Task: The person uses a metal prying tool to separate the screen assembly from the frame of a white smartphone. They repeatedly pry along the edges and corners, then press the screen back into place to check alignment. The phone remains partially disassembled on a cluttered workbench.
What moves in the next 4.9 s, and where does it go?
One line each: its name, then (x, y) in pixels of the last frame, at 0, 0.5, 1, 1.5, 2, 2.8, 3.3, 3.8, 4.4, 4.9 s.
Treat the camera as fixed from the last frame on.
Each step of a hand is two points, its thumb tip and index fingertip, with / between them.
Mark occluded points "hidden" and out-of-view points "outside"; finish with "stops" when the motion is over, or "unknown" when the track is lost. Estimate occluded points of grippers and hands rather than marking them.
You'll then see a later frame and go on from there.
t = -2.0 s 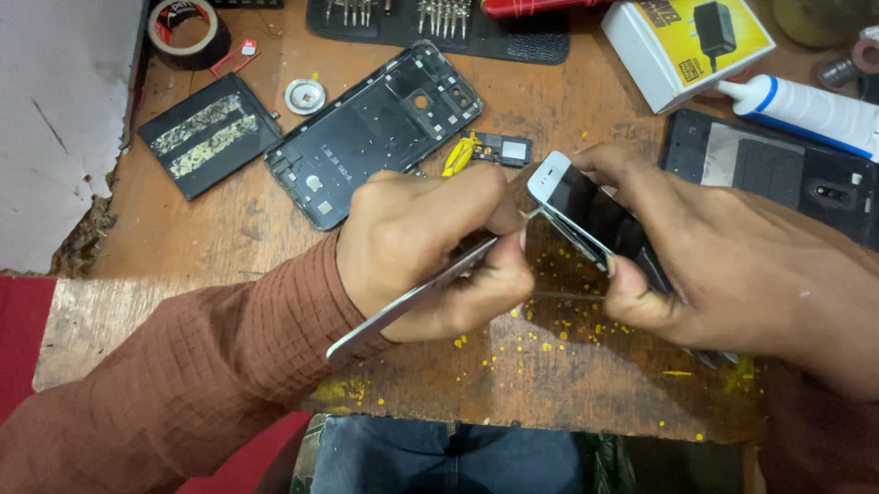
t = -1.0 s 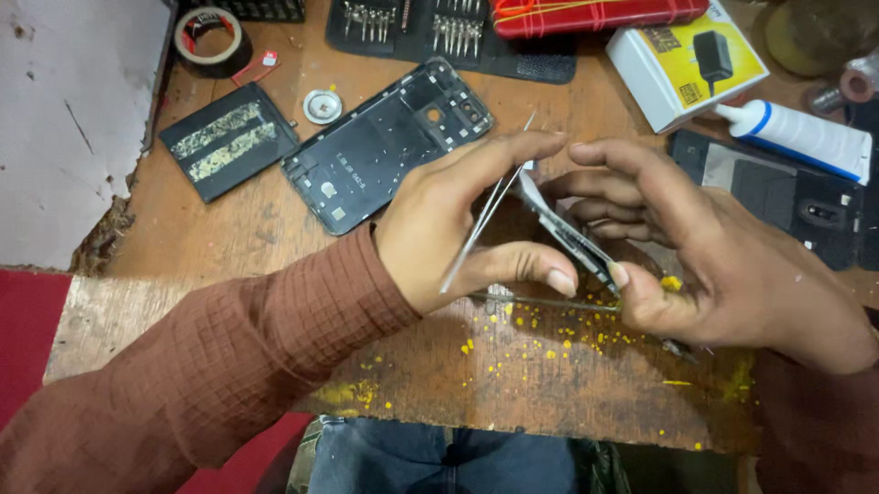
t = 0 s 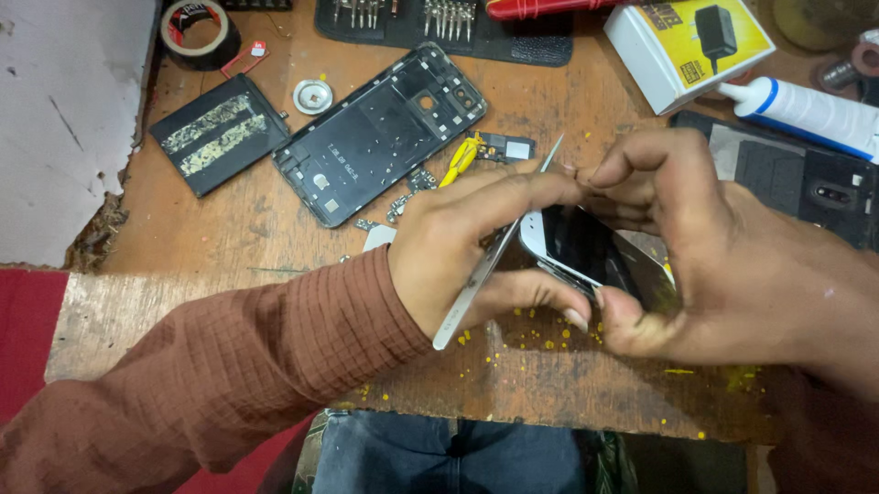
white smartphone: (600, 261) (596, 251) (614, 233) (617, 227) (612, 227) (608, 232) (604, 233) (617, 237) (615, 247) (608, 252)
metal tweezers: (496, 247) (490, 238) (449, 313) (457, 313) (448, 341) (452, 317) (447, 308) (318, 343) hidden hidden
left hand: (572, 318)/(573, 197) (550, 315)/(559, 182) (545, 260)/(575, 208) (513, 274)/(515, 258) (519, 274)/(505, 261) (500, 251)/(492, 240) (508, 254)/(490, 238) (472, 195)/(435, 200) (509, 472)/(506, 455) outside/(536, 487)
right hand: (595, 297)/(620, 170) (588, 299)/(625, 185) (601, 243)/(652, 170) (602, 250)/(661, 168) (571, 268)/(647, 175) (578, 268)/(649, 188) (578, 266)/(645, 186) (599, 264)/(657, 183) (613, 258)/(661, 188) (606, 272)/(647, 193)

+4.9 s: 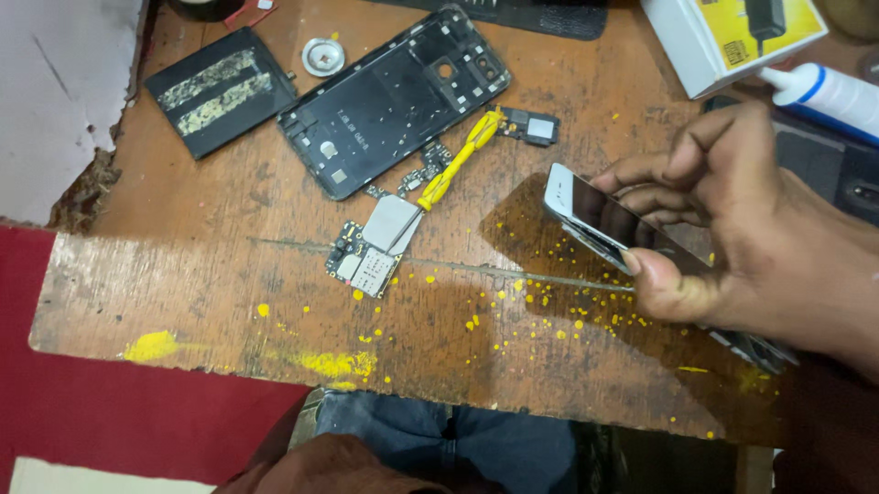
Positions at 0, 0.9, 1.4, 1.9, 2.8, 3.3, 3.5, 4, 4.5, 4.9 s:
white smartphone: (636, 240) (635, 244) (644, 207) (670, 166) (628, 147) (644, 138) (645, 140) (636, 145) (601, 146) (622, 161)
metal tweezers: hidden hidden (347, 244) (536, 118) (548, 157) (548, 202) (544, 203) (532, 195) (455, 113) (450, 89)
left hand: outside/(558, 487) outside/(582, 444) (484, 135)/(461, 79) (642, 182)/(635, 12) (617, 213)/outside (608, 208)/(644, 30) (610, 198)/(651, 28) (594, 162)/(625, 38) (557, 87)/outside (549, 81)/(571, 8)
right hand: (633, 261)/(686, 179) (624, 266)/(678, 186) (656, 203)/(730, 128) (692, 178)/(817, 77) (600, 222)/(759, 111) (568, 225)/(737, 136) (560, 232)/(727, 145) (562, 228)/(706, 146) (588, 233)/(691, 13) (717, 64)/(629, 54)

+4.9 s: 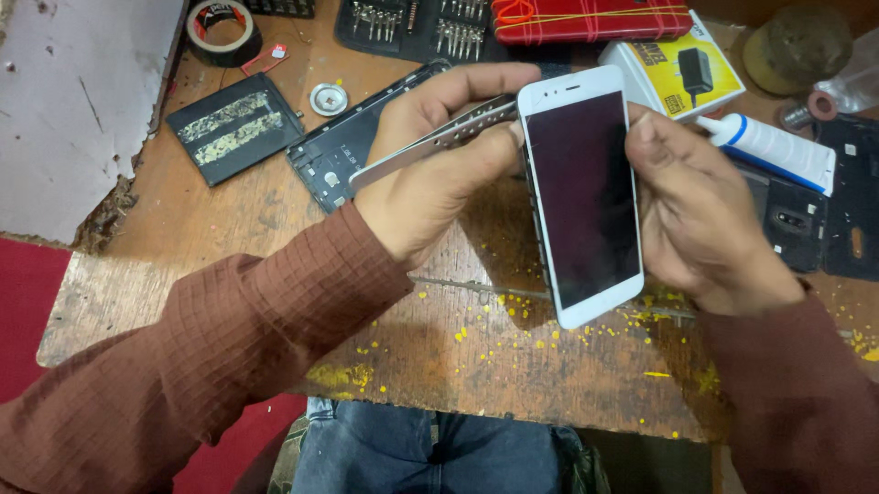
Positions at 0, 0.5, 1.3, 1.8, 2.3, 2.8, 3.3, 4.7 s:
white smartphone: (581, 196) (580, 201) (588, 203) (580, 198) (579, 189) (550, 177) (557, 171) (560, 170)
metal tweezers: (439, 140) (439, 140) (438, 158) (457, 174) (466, 178) (456, 173) (467, 184) (480, 205)
left hand: (517, 134)/(532, 81) (519, 135)/(539, 96) (522, 145)/(544, 124) (538, 180)/(543, 134) (534, 197)/(547, 136) (536, 179)/(537, 115) (544, 201)/(546, 116) (547, 226)/(540, 134)
right hand: (648, 121)/(583, 114) (625, 122)/(569, 112) (620, 121)/(572, 126) (620, 116)/(560, 122) (635, 113)/(573, 106) (542, 256)/(590, 105) (549, 245)/(587, 93) (547, 246)/(584, 82)

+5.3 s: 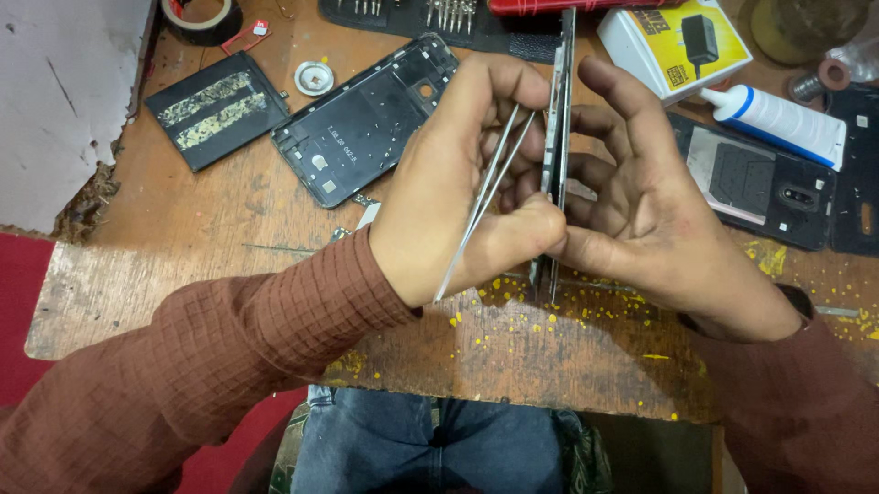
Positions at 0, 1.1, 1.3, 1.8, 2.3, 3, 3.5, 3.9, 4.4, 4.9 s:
white smartphone: (556, 155) (687, 90) (679, 92) (669, 98) (665, 95) (664, 90) (702, 85) (648, 97) (641, 116) (609, 135)
metal tweezers: (483, 203) (522, 310) (517, 305) (507, 296) (498, 302) (496, 312) (615, 115) (641, 181) (557, 258) (545, 269)
left hand: (556, 223)/(537, 113) (585, 267)/(585, 240) (582, 267)/(580, 232) (581, 263)/(571, 236) (559, 285)/(550, 245) (544, 277)/(525, 254) (588, 234)/(667, 149) (575, 225)/(651, 193) (587, 240)/(604, 227) (586, 236)/(603, 220)
right hand: (554, 247)/(589, 57) (789, 52)/(645, 59) (780, 55)/(640, 69) (767, 67)/(637, 77) (774, 69)/(648, 73) (761, 75)/(652, 66) (793, 71)/(676, 83) (702, 99)/(643, 139) (700, 103)/(603, 121) (689, 128)/(566, 158)

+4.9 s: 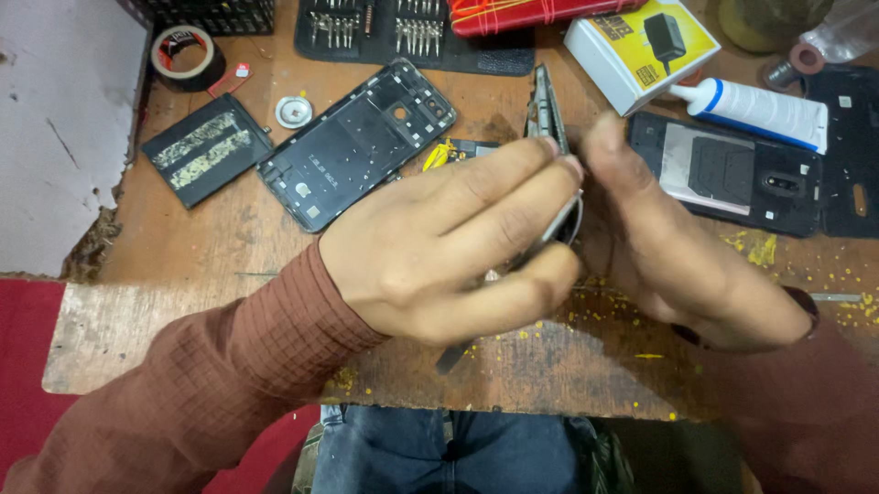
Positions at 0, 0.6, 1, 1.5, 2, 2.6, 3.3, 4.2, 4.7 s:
white smartphone: (552, 158) (549, 229) (547, 216) (600, 194) (590, 192) (574, 199) stops
metal tweezers: (494, 291) (469, 272) (447, 255) (421, 265) (368, 243) (364, 251) (367, 257) (370, 276) (358, 256)
left hand: (533, 257)/(542, 242) (555, 308)/(520, 189) (560, 319)/(507, 151) (494, 216)/(508, 147) (477, 236)/(470, 215) (469, 244)/(467, 232) (471, 253)/(458, 237) (478, 250)/(464, 236) (462, 255)/(463, 238)
right hand: (626, 146)/(529, 177) (558, 291)/(555, 135) (573, 304)/(567, 143) (601, 273)/(570, 141) (600, 268)/(564, 136) (591, 278)/(560, 144) (589, 275)/(544, 154) (587, 275)/(544, 161) (599, 274)/(545, 162)

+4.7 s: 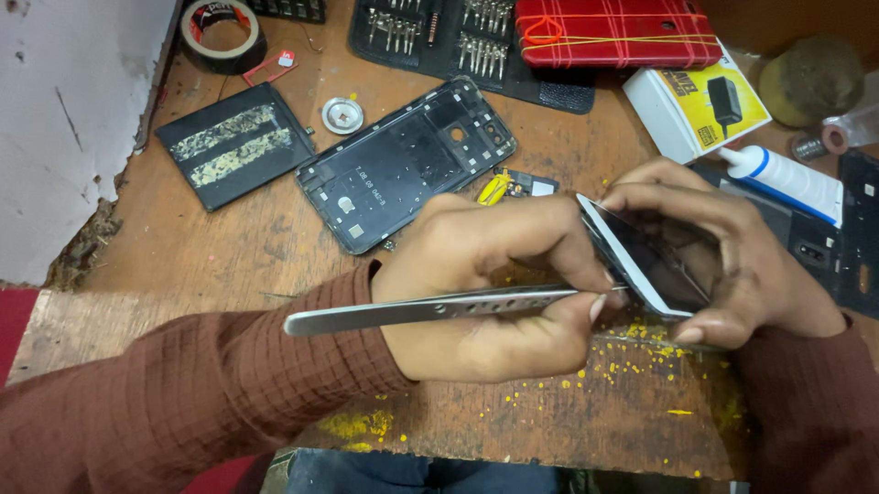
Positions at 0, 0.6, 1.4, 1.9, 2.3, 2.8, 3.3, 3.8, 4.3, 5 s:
white smartphone: (646, 261) (646, 264) (642, 267) (638, 269) (636, 265) (646, 222) (640, 216) (637, 213) (633, 219) (626, 217)
metal tweezers: (450, 307) (456, 309) (447, 313) (447, 305) (447, 321) (437, 267) (439, 233) (449, 236) (446, 227) (435, 206)
left hand: (584, 323)/(581, 303) (590, 326)/(586, 299) (588, 325)/(583, 308) (582, 328)/(581, 314) (587, 336)/(584, 315) (570, 269)/(566, 262) (570, 238)/(555, 216) (571, 249)/(577, 221) (572, 240)/(580, 216) (572, 219)/(577, 195)
right hand: (678, 338)/(607, 208) (681, 340)/(606, 213) (673, 341)/(601, 213) (657, 343)/(596, 214) (644, 339)/(596, 210) (624, 289)/(636, 163) (614, 282)/(632, 169) (614, 275)/(633, 168) (614, 280)/(624, 176) (597, 272)/(625, 183)

